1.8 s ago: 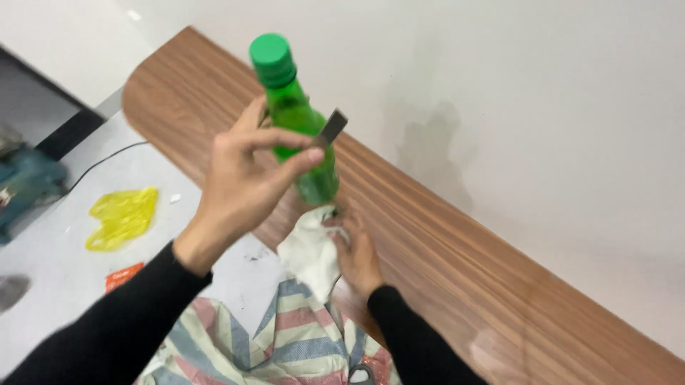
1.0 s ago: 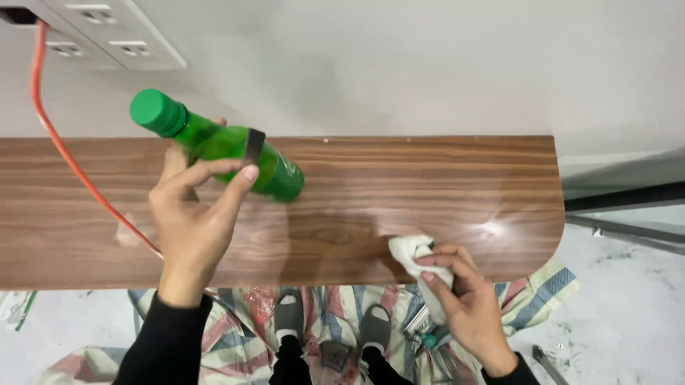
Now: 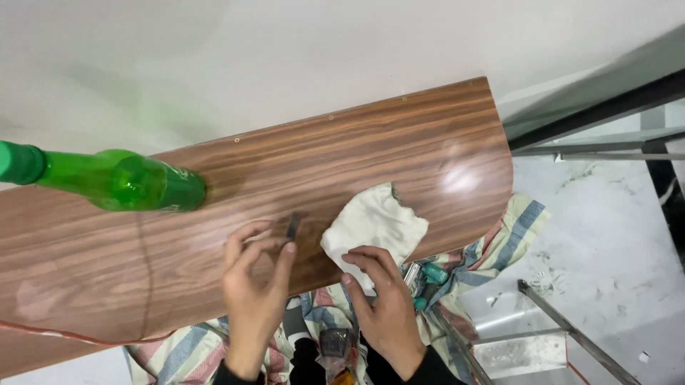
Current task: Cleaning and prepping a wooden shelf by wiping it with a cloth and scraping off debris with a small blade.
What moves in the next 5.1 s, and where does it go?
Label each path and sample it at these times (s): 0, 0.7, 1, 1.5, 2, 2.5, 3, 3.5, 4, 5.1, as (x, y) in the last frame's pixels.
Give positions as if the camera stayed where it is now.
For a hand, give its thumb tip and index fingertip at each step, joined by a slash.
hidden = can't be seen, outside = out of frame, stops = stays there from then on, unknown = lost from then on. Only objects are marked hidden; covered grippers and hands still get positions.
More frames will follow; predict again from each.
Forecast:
small metal utility blade: (291, 231) (263, 200) stops
white wiping cloth: (372, 230) (376, 236) (374, 239) (382, 234) (435, 217) (477, 225) (497, 219) (499, 189) (468, 230) (439, 246)
left hand: (290, 249)/(289, 246) (332, 233)/(313, 213) (345, 247)/(328, 237) (342, 224)/(331, 205) (319, 214)/(320, 196) (334, 224)/(326, 204) (334, 221)/(316, 200) (341, 227)/(325, 203) (340, 226)/(327, 205) (343, 233)/(327, 208)
right hand: (347, 275)/(342, 260) (408, 197)/(416, 204) (393, 218)/(400, 218) (427, 214)/(430, 215) (396, 230)/(409, 190) (459, 240)/(498, 214) (490, 228)/(516, 211) (466, 201)/(496, 172) (482, 218)/(517, 206) (453, 240)/(491, 242)

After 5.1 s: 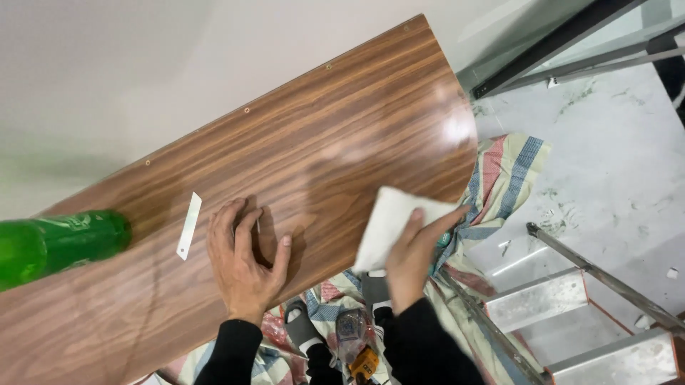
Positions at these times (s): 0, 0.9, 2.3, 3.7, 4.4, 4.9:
white wiping cloth: (398, 225) (403, 190) (425, 163) (442, 181) (440, 203) (430, 199)
left hand: (286, 236)/(261, 213) (285, 239)/(269, 210) (294, 234)/(283, 215) (409, 73)/(396, 73) (427, 79)/(412, 66) (451, 127)/(459, 93)
right hand: (416, 214)/(459, 205) (450, 187)/(455, 180) (469, 143)/(443, 141) (461, 139)/(445, 157) (453, 165)/(466, 163) (461, 174)/(468, 158)

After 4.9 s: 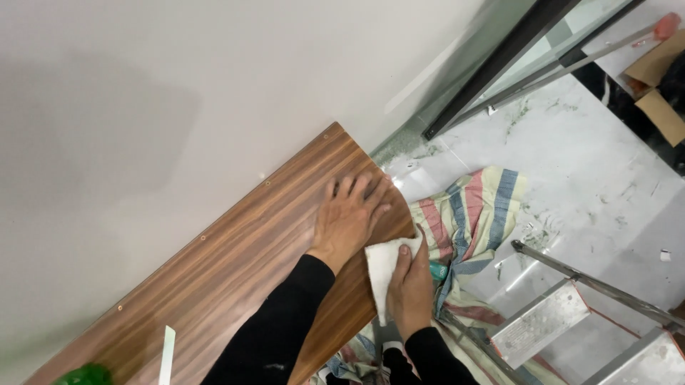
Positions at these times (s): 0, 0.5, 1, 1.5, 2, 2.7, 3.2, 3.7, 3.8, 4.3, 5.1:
small metal utility blade: (167, 357) (167, 357) (167, 357) (167, 357) (167, 357) (169, 349) (183, 354) (343, 258) (371, 239) (394, 207) (375, 207)
white wiping cloth: (389, 273) (386, 276) (388, 275) (388, 273) (394, 276) (365, 290) (268, 325) (268, 313) stops
left hand: (388, 206)/(387, 175) (387, 205)/(380, 183) (385, 200)/(383, 184) (391, 201)/(384, 183) (388, 200)/(383, 180) (196, 367)/(152, 362) (182, 370)/(171, 373) (341, 282)/(331, 273) (374, 273)/(355, 251) (383, 231)/(388, 204) (371, 197)/(365, 199)
right hand: (407, 247)/(412, 227) (404, 249)/(416, 226) (408, 246)/(417, 228) (410, 244)/(418, 228) (408, 246)/(414, 227) (334, 296)/(344, 254) (244, 332)/(238, 303) (333, 272)/(329, 269) (363, 248)/(361, 244) (393, 214)/(390, 214) (410, 217)/(416, 207)

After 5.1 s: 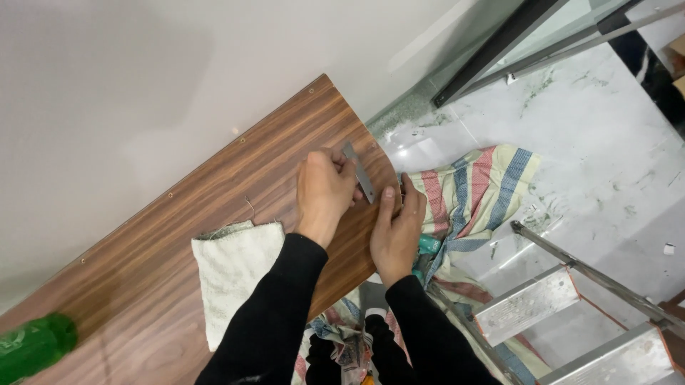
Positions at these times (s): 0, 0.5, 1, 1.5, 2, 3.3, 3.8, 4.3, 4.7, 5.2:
small metal utility blade: (359, 172) (367, 160) (368, 156) (365, 156) (368, 156) (364, 166) (369, 166) stops
left hand: (354, 161)/(349, 164) (360, 149)/(364, 162) (361, 145)/(359, 156) (358, 146)/(359, 157) (361, 145)/(354, 154) (361, 153)/(355, 161) (363, 152)/(352, 158) (372, 146)/(357, 149) (367, 147)/(360, 155) (365, 150)/(356, 157)

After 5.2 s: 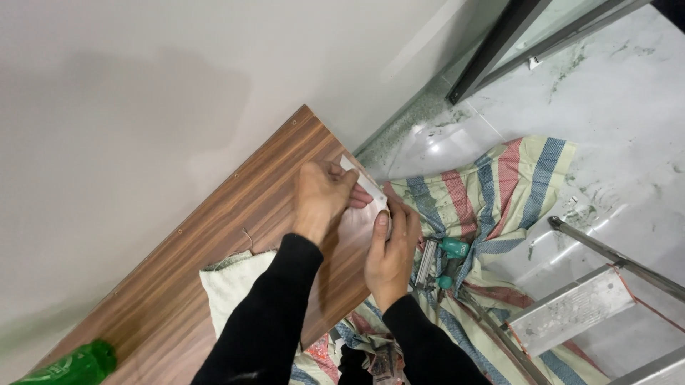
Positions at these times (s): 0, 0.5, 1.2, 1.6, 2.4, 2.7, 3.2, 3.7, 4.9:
small metal utility blade: (364, 182) (359, 188) (350, 181) (347, 176) (349, 173) (346, 177) (342, 225) (275, 289) (165, 343)
white wiping cloth: (234, 289) (234, 289) (234, 289) (234, 289) (234, 289) (234, 289) (234, 289) (234, 289) (260, 334)
left hand: (353, 172)/(349, 177) (350, 180)/(348, 187) (342, 172)/(336, 176) (337, 168)/(332, 175) (338, 164)/(338, 174) (334, 172)/(335, 178) (331, 218)/(334, 221) (274, 280)/(279, 286) (179, 352)/(167, 345)
right hand: (385, 209)/(385, 195) (385, 211)/(386, 195) (382, 214)/(384, 199) (382, 215)/(384, 199) (381, 214)/(382, 198) (381, 215)/(383, 197) (380, 228)/(387, 203) (280, 279)/(284, 274) (240, 361)/(233, 321)

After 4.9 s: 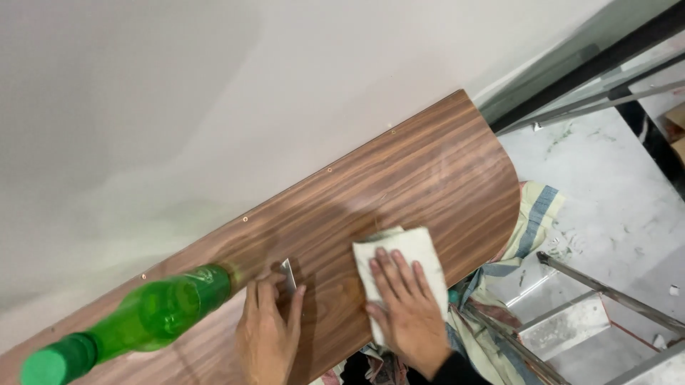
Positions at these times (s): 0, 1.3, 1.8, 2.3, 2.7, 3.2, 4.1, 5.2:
small metal utility blade: (289, 278) (292, 288) (292, 288) (292, 288) (292, 288) (292, 288) (292, 288) outside
white wiping cloth: (399, 278) (502, 184) (498, 167) (501, 153) (350, 205) (493, 191) (486, 244) (393, 279)
right hand: (366, 305)/(372, 262) (507, 166)/(524, 159) (496, 159)/(514, 143) (465, 165)/(473, 128) (317, 246)/(308, 205) (453, 215)/(454, 176) (443, 281)/(453, 238) (375, 300)/(357, 263)

